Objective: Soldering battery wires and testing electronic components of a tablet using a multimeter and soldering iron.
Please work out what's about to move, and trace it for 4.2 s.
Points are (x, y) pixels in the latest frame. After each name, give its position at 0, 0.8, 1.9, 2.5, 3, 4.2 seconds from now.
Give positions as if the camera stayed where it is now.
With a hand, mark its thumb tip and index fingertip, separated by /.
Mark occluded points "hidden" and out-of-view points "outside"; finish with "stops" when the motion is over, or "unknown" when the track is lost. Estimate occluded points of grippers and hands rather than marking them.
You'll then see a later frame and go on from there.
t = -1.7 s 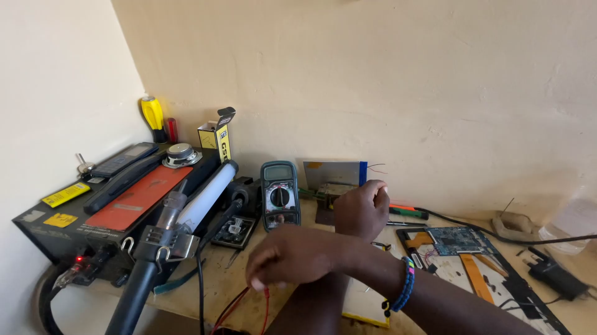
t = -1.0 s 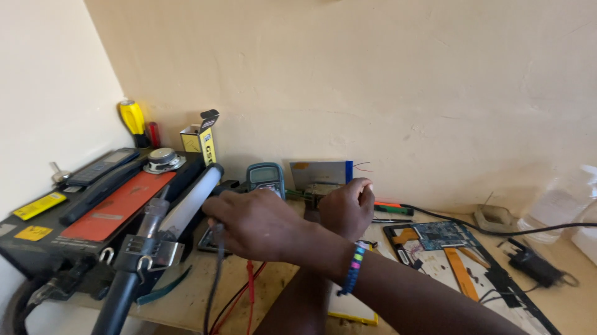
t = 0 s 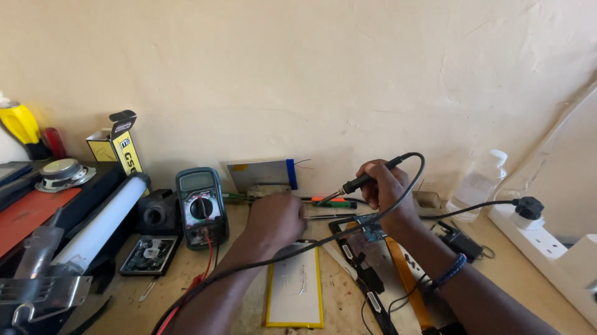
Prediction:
black corded soldering iron: (359, 181) (355, 184) (349, 198) (342, 196) (340, 194) (345, 211)
left hand: (301, 208)/(292, 221) (290, 200)/(295, 198) (298, 219)/(289, 225) (292, 226)/(293, 228) (295, 230)/(298, 228) (295, 237)/(298, 235)
right hand: (369, 168)/(356, 173) (361, 169)/(349, 182) (355, 178)/(346, 191) (342, 183)/(339, 189) (343, 184)/(339, 187) (345, 209)/(348, 197)

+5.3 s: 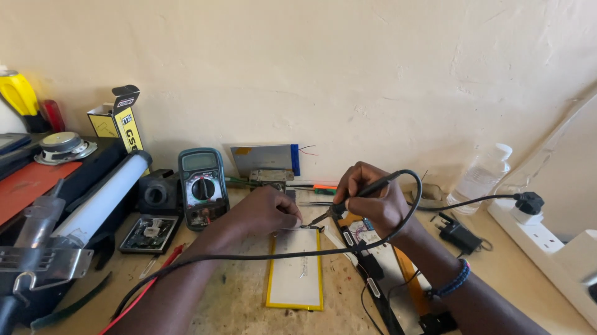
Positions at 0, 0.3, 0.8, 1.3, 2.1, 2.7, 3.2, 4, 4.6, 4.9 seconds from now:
black corded soldering iron: (350, 202) (349, 202) (350, 205) (350, 204) (348, 199) (347, 194) (348, 182) (349, 185) (334, 183) (329, 182)
thin solder wire: (298, 227) (298, 227) (297, 228) (298, 228) (299, 213) hidden hidden hidden hidden hidden
left hand: (298, 220)/(302, 218) (298, 221)/(300, 220) (298, 220)/(300, 219) (297, 221)/(299, 220) (295, 210)/(299, 211) (287, 192)/(292, 191) (286, 190)/(292, 188) (314, 232)/(323, 233) (272, 220)/(272, 222) (275, 220)/(273, 224)
right hand: (346, 205)/(352, 197) (345, 209)/(351, 200) (344, 212)/(351, 204) (346, 212)/(349, 205) (346, 210)/(343, 198) (342, 205)/(338, 193) (345, 184)/(346, 173) (344, 162)/(348, 169) (326, 180)/(333, 178) (321, 183)/(328, 182)

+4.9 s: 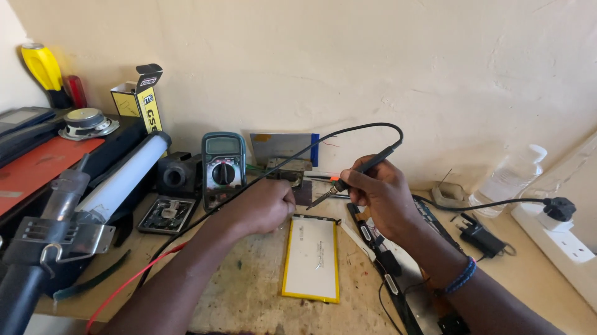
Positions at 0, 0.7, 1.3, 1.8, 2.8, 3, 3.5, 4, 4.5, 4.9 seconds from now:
black corded soldering iron: (353, 174) (349, 180) (347, 181) stops
right hand: (344, 174)/(351, 173) (336, 182)/(343, 180) (334, 187)/(340, 182) stops

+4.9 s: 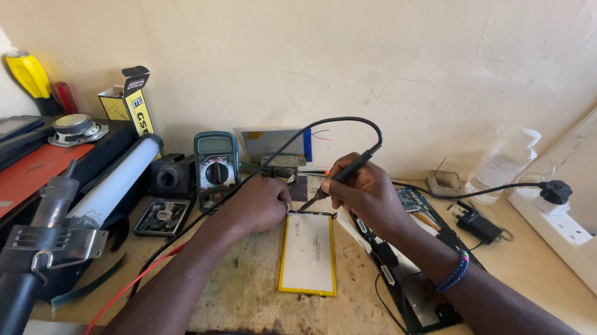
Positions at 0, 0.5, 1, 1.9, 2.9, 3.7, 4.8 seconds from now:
black corded soldering iron: (338, 178) (342, 174) (338, 178) (336, 178) (340, 163) (336, 165) (337, 176)
left hand: (283, 205)/(290, 210) (282, 204)/(291, 209) (282, 206)/(293, 208) (287, 199)/(288, 205) (282, 185)/(287, 185) stops
right hand: (326, 185)/(330, 179) (330, 181)/(333, 174) (326, 186)/(329, 179) (324, 186)/(328, 179) (326, 166)/(331, 165) (324, 168)/(328, 168) (324, 183)/(326, 174)

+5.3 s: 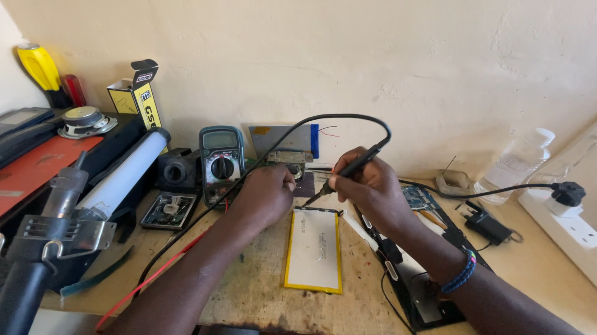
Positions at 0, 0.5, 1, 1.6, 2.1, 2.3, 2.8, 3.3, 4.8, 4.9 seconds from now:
left hand: (288, 184)/(295, 185) (291, 200)/(299, 201) (290, 202)/(299, 201) (291, 202)/(299, 204) (288, 198)/(299, 197) (289, 198)/(299, 196) (289, 196)/(297, 198) (290, 197)/(298, 201) stops

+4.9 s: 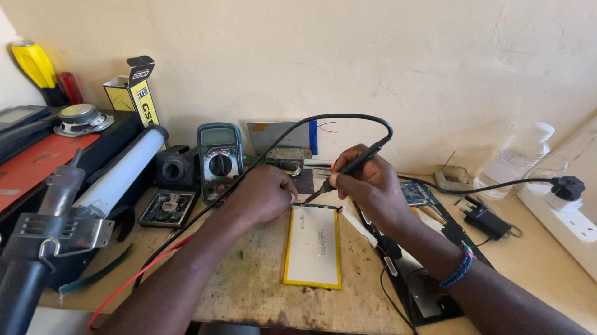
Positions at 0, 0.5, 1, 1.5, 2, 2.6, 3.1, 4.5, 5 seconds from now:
black corded soldering iron: (345, 170) (365, 158) (410, 140) (414, 138) (408, 134) (408, 135) (387, 144) (357, 171) (360, 169)
thin solder wire: (296, 202) (292, 195) (284, 195) (275, 194) (275, 194) hidden hidden hidden hidden
thin black cable with stripped wire ends: (387, 297) (387, 297) (387, 297) (387, 297) (387, 297) (359, 280) (337, 265) (324, 254) (327, 253)
left hand: (291, 196)/(297, 196) (288, 192)/(301, 194) (330, 196)/(331, 194) (383, 267)/(368, 270) (355, 248)/(348, 254) (344, 217)/(344, 209) (322, 196)/(325, 188) (315, 186)/(318, 183) (319, 191)/(322, 182)
right hand: (334, 177)/(333, 170) (353, 163)/(356, 154) (404, 142)/(405, 134) (406, 144)/(406, 135) (396, 137)/(398, 128) (394, 138)/(396, 131) (374, 142)/(379, 133) (342, 181)/(334, 171) (345, 177)/(338, 170)

